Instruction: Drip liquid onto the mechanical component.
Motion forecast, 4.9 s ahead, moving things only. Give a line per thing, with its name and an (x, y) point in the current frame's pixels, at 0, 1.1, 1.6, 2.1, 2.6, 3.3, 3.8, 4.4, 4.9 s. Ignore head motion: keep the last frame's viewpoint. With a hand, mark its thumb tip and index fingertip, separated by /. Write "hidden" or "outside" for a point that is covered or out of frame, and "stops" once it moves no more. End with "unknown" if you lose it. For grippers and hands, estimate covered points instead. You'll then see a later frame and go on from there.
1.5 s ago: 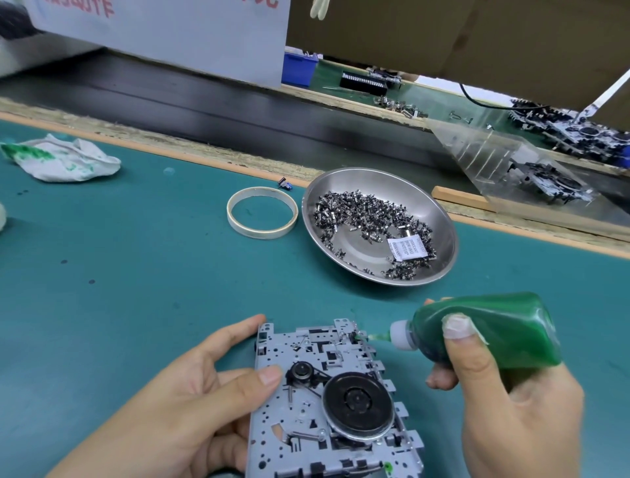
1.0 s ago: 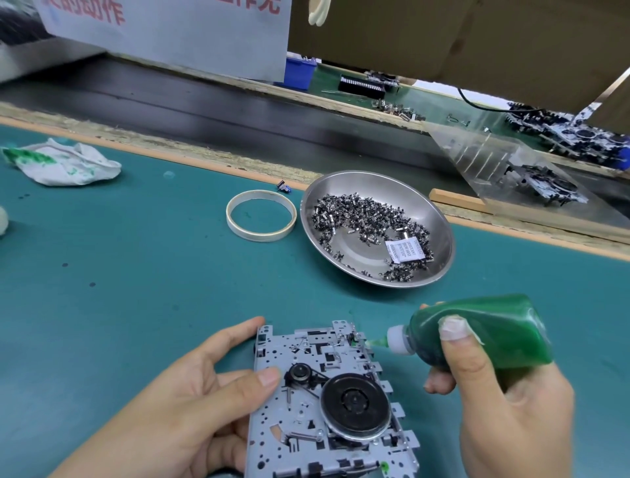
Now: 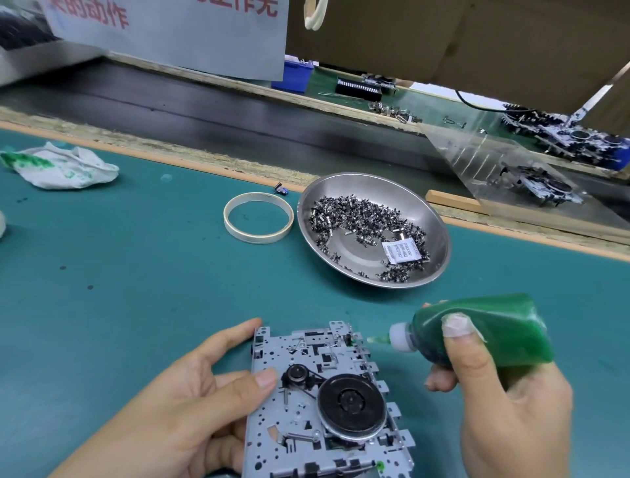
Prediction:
green squeeze bottle: (474, 332) (410, 347) (407, 354) (410, 354) (423, 351) (517, 321) hidden hidden hidden
metal cassette mechanism with black flywheel: (325, 404) (330, 418) (331, 419) (332, 418) (332, 414) (330, 390) hidden hidden hidden
left hand: (267, 451)/(276, 316) (274, 406)/(282, 306) (277, 404)/(280, 305) (300, 371)/(279, 305) (279, 400)/(281, 307) (279, 368)/(278, 310) unknown
right hand: (459, 325)/(434, 318) (434, 358)/(381, 326) (432, 372)/(379, 330) (434, 377)/(377, 330) (422, 353)/(379, 332) (554, 297)/(546, 303) unknown

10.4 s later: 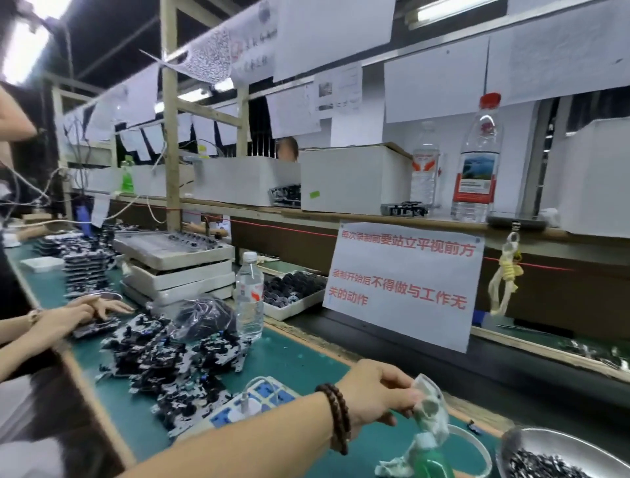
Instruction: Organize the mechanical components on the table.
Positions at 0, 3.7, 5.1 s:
metal cassette mechanism with black flywheel: hidden (192, 380) (207, 392)

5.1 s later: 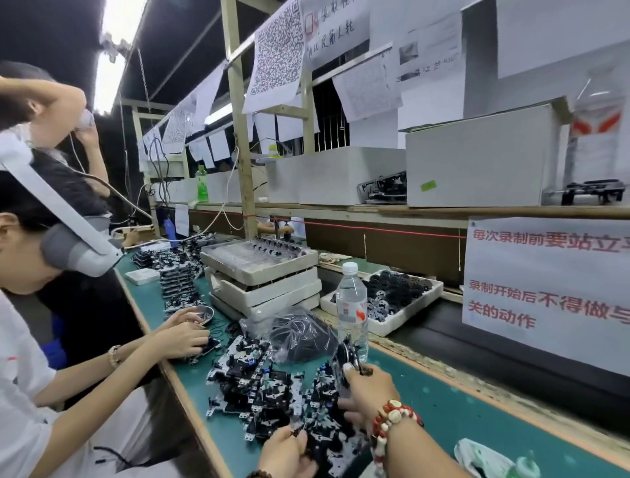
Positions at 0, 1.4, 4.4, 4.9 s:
metal cassette mechanism with black flywheel: (333, 445) (537, 432) hidden hidden
metal cassette mechanism with black flywheel: (345, 370) outside hidden hidden
left hand: (310, 442)/(313, 431) (480, 436)/(485, 405) unknown
right hand: (344, 366)/(345, 368) outside unknown

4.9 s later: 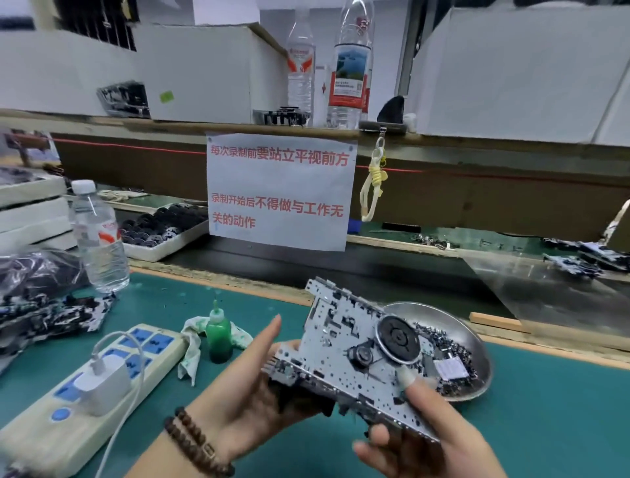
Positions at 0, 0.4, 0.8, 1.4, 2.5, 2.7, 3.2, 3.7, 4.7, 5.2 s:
metal cassette mechanism with black flywheel: hidden hidden hidden hidden (274, 400) (266, 399) (258, 399) (267, 403) (171, 461) hidden
metal cassette mechanism with black flywheel: hidden hidden hidden hidden (345, 412) (351, 409) (385, 435) (339, 426) (247, 433) (188, 394)

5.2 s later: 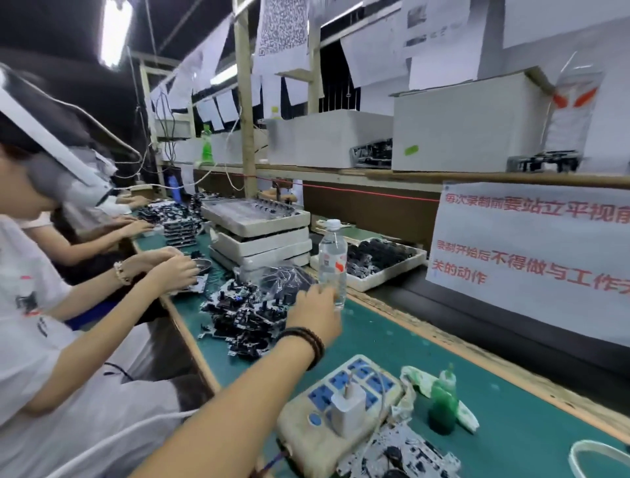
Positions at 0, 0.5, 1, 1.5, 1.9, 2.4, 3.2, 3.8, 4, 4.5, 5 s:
green squeeze bottle: (444, 404) (444, 404) (444, 404) (444, 404) (444, 404) (444, 404) (444, 404) (444, 404) (444, 404) (449, 403) (463, 359)
green-stained white cloth: (423, 391) (423, 391) (423, 391) (423, 391) (423, 391) (423, 391) (423, 391) (423, 391) (423, 391) (423, 391) (485, 385)
metal cassette mechanism with black flywheel: (271, 313) (271, 313) (268, 313) (270, 299) (289, 260) (415, 306) (548, 428) (552, 472) (555, 468) (564, 456) (573, 443)

